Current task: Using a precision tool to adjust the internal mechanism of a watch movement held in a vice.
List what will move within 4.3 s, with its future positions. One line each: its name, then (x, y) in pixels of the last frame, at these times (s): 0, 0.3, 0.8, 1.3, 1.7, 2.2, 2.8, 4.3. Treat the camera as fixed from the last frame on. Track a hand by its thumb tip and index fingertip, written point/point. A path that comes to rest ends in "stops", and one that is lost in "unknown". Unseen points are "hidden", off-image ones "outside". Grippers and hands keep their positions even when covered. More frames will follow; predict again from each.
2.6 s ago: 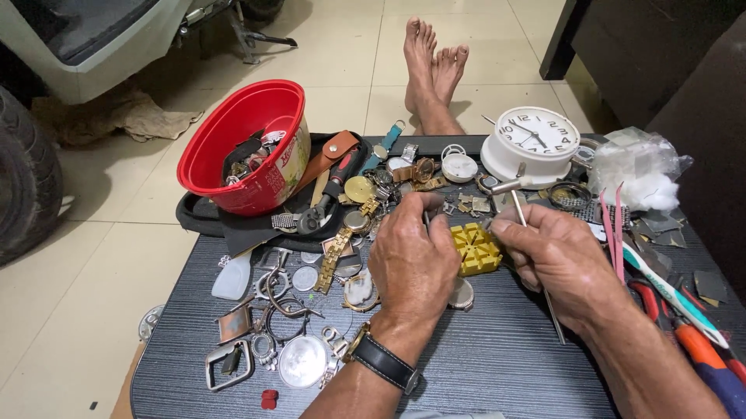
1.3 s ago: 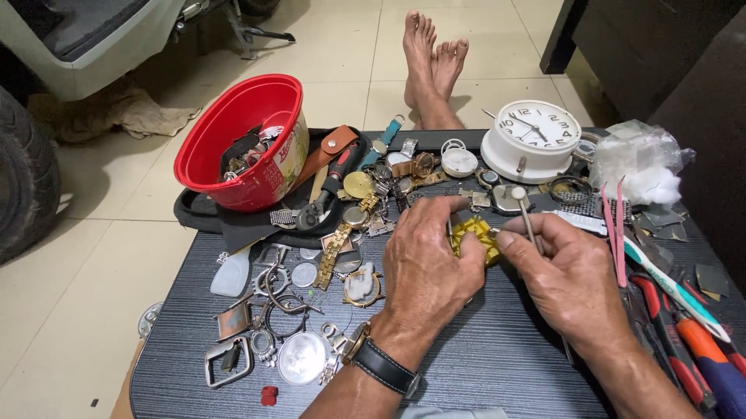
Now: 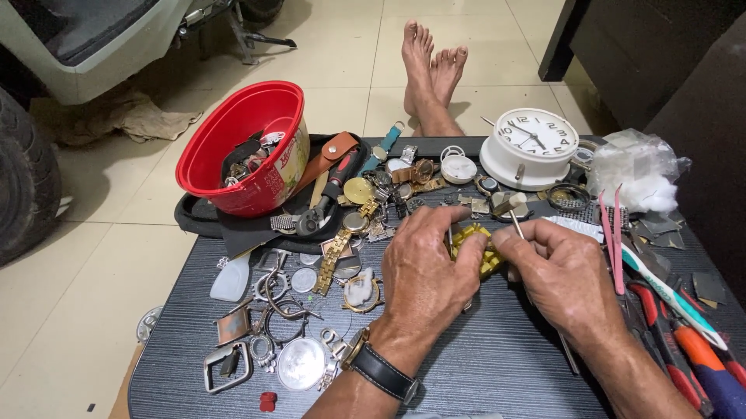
thin metal pin punch: (450, 236) (449, 237) hidden hidden hidden hidden hidden (455, 209)
left hand: (475, 238)/(464, 217) (473, 236)/(463, 217) (470, 248)/(474, 243) (473, 247)/(474, 245) (472, 246)/(474, 243) (469, 245)/(472, 239) (466, 241)/(471, 234) (467, 223)/(463, 196)

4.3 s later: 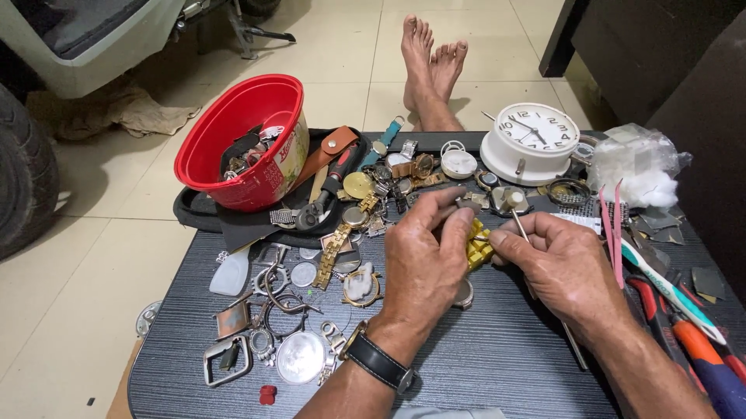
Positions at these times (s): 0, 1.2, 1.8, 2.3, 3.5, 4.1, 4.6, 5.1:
left hand: (467, 218)/(464, 191) (458, 213)/(450, 204) (464, 214)/(454, 206) (464, 214)/(456, 208) (467, 217)/(458, 208) (455, 214)/(452, 203) (461, 238)/(461, 235) (463, 230)/(459, 229)

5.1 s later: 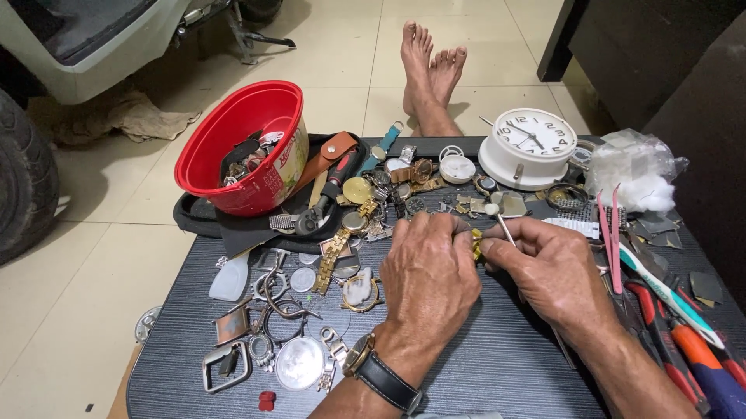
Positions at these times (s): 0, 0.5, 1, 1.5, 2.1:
right hand: (488, 251)/(488, 245) (486, 249)/(483, 241) (477, 244)/(477, 244) (480, 231)/(471, 228) (484, 237)/(473, 221)

